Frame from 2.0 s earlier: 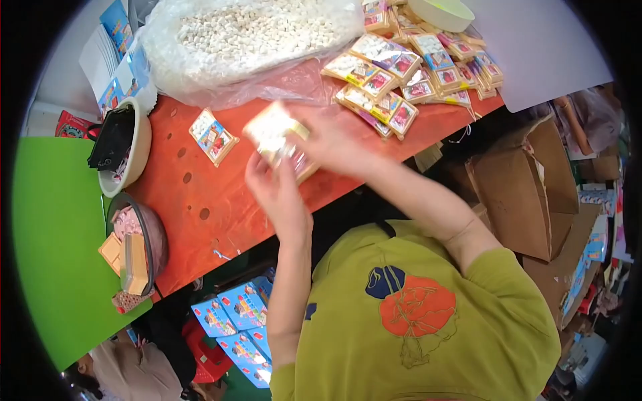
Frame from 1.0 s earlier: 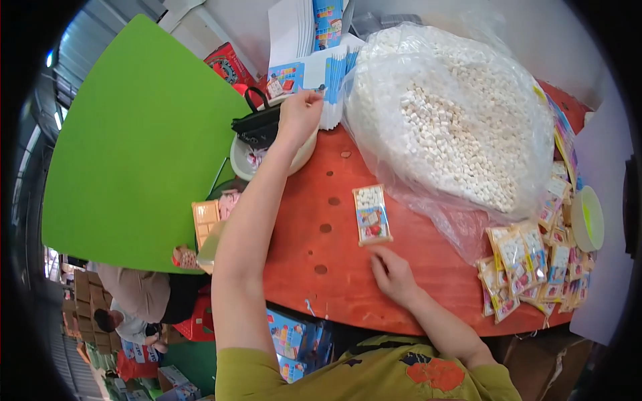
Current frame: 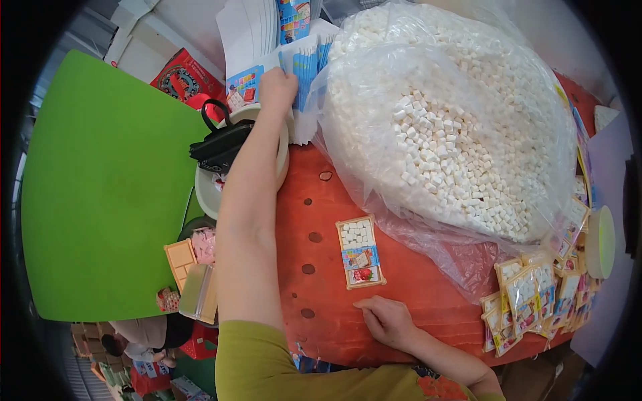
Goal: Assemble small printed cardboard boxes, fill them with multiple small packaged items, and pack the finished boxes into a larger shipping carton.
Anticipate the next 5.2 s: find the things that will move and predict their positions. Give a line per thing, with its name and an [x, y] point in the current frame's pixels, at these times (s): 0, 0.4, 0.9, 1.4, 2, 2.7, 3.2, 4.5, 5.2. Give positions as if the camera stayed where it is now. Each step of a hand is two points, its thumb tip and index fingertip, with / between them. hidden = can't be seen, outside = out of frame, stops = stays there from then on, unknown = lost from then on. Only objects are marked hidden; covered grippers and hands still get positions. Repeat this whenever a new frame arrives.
blue printed cardboard box: [259, 84] [233, 63] [127, 234] outside [275, 391] outside outside outside outside
left hand: [292, 77]/[287, 78] [256, 72]/[252, 74] [116, 281]/[103, 271] outside outside outside/[215, 389] outside outside unknown
right hand: [365, 310]/[359, 306] [366, 305]/[360, 299] [379, 279]/[375, 260] [451, 274]/[427, 248] [370, 364]/[373, 351] outside outside/[365, 400] outside unknown

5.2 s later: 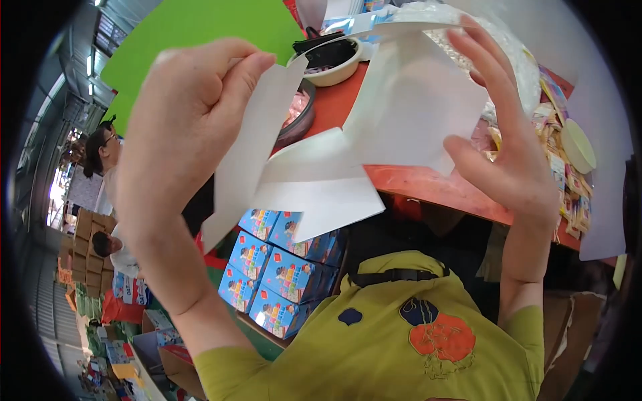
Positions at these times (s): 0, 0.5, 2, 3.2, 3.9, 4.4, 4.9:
blue printed cardboard box: [336, 140] [351, 266] [515, 270] [496, 286] [438, 233] [440, 236] [447, 244]
left hand: [261, 51]/[249, 58] [262, 160]/[279, 145] [450, 261]/[462, 238] [456, 257]/[471, 230] [389, 229]/[398, 207] [420, 214]/[421, 185] [436, 197]/[444, 196]
right hand: [468, 78]/[476, 27] [395, 218]/[342, 113] [539, 271]/[533, 256] [539, 293]/[537, 275] [491, 235]/[490, 230] [488, 215]/[488, 213] [489, 216]/[484, 209]

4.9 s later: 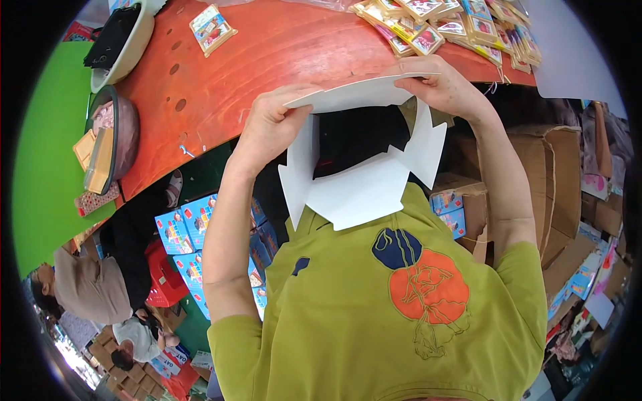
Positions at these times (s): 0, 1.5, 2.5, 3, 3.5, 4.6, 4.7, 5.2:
blue printed cardboard box: [361, 150] [365, 148] [367, 158] [382, 158] [384, 160] [361, 172] [359, 173] [362, 179]
left hand: [310, 102]/[321, 94] [320, 121]/[340, 100] [331, 118]/[325, 103] [387, 114]/[391, 97] [402, 107]/[402, 104] [405, 103]/[404, 100] [404, 104]/[403, 100] [355, 135]/[395, 122]
right hand: [400, 85]/[388, 79] [430, 86]/[407, 93] [395, 89]/[386, 79] [413, 118]/[411, 102] [418, 112]/[419, 110] [390, 144]/[393, 133] [390, 153]/[392, 139] [384, 207]/[387, 163]

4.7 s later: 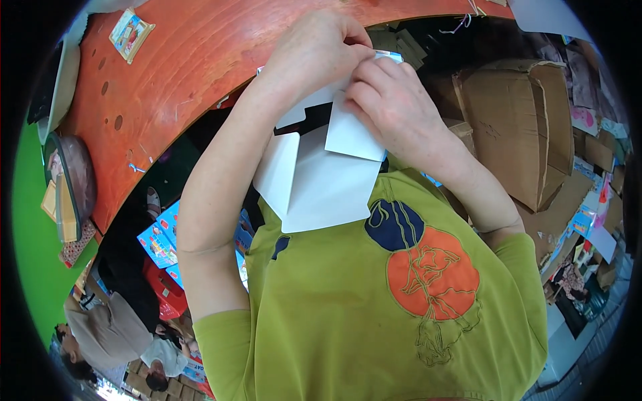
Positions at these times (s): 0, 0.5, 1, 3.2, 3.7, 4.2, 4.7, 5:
blue printed cardboard box: [323, 140] [327, 147] [336, 145] [315, 134] [315, 137] [319, 139] [339, 127] [349, 123]
left hand: [361, 49]/[360, 46] [309, 98]/[353, 72] [317, 115]/[356, 75] [295, 157]/[269, 139] [313, 184]/[297, 137] [297, 151]/[270, 118] [316, 121]/[267, 86] [323, 115]/[327, 74]
right hand: [355, 109]/[354, 93] [359, 174]/[352, 122] [377, 175]/[374, 135] [324, 117]/[290, 93] [325, 109]/[296, 85] [338, 120]/[297, 97] [352, 107]/[312, 83] [387, 81]/[364, 47]

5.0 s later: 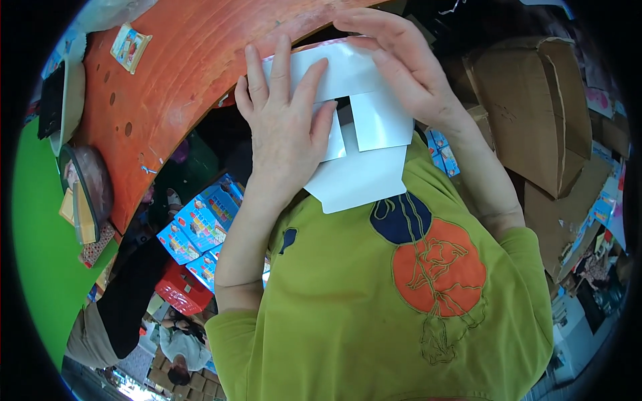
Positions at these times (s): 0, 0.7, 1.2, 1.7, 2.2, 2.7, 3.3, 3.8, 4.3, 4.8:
blue printed cardboard box: [346, 110] [379, 93] [381, 92] [374, 91] [374, 92] [381, 97] [381, 96] [374, 90] [370, 82] [359, 79]
left hand: [322, 104]/[319, 63] [354, 87]/[354, 54] [352, 84]/[353, 49] [343, 88]/[345, 52] [348, 89]/[355, 54] [357, 92]/[364, 72] [336, 83]/[336, 63] [342, 82]/[337, 64] [349, 86]/[349, 69] [354, 105]/[341, 51]
right hand: [379, 63]/[347, 31] [407, 115]/[412, 83] [411, 127]/[413, 106] [405, 117]/[407, 100] [402, 113]/[409, 90] [405, 111]/[418, 88] [403, 130]/[412, 110] [395, 140]/[403, 98] [399, 117]/[423, 75] [389, 96]/[409, 66]

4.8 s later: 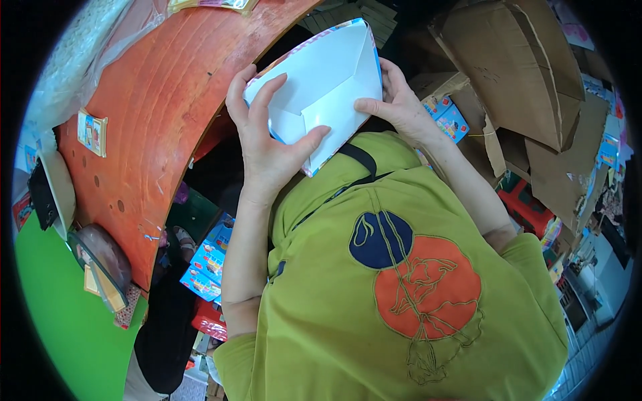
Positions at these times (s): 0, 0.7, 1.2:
blue printed cardboard box: [316, 95] [334, 101] [531, 160]
left hand: [318, 126]/[283, 78] [333, 153]/[239, 68] [455, 241]/[570, 221]
right hand: [353, 104]/[369, 59] [364, 83]/[391, 55] [549, 212]/[569, 141]

